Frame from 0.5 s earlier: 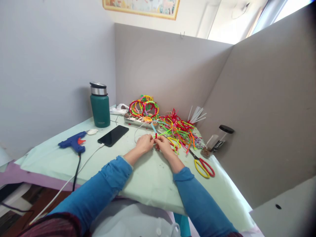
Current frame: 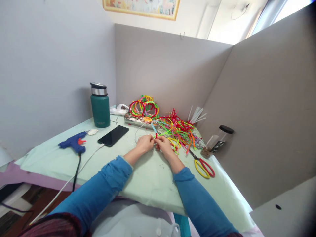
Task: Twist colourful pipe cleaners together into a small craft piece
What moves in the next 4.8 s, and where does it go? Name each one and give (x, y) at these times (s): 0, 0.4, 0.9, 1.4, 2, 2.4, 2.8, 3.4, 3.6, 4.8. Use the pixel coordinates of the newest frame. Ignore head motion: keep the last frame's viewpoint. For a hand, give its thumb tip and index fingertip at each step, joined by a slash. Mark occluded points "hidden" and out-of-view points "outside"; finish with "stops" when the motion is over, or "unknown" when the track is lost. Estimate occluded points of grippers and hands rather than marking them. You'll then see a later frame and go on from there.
left hand: (154, 140)/(153, 141) (153, 140)/(153, 140) (154, 140)/(154, 139) (154, 139)/(154, 139) (153, 140)/(154, 134) (153, 140)/(154, 135) (153, 140)/(155, 138) (153, 140)/(155, 138) (153, 139)/(155, 136) (154, 138)/(151, 136)

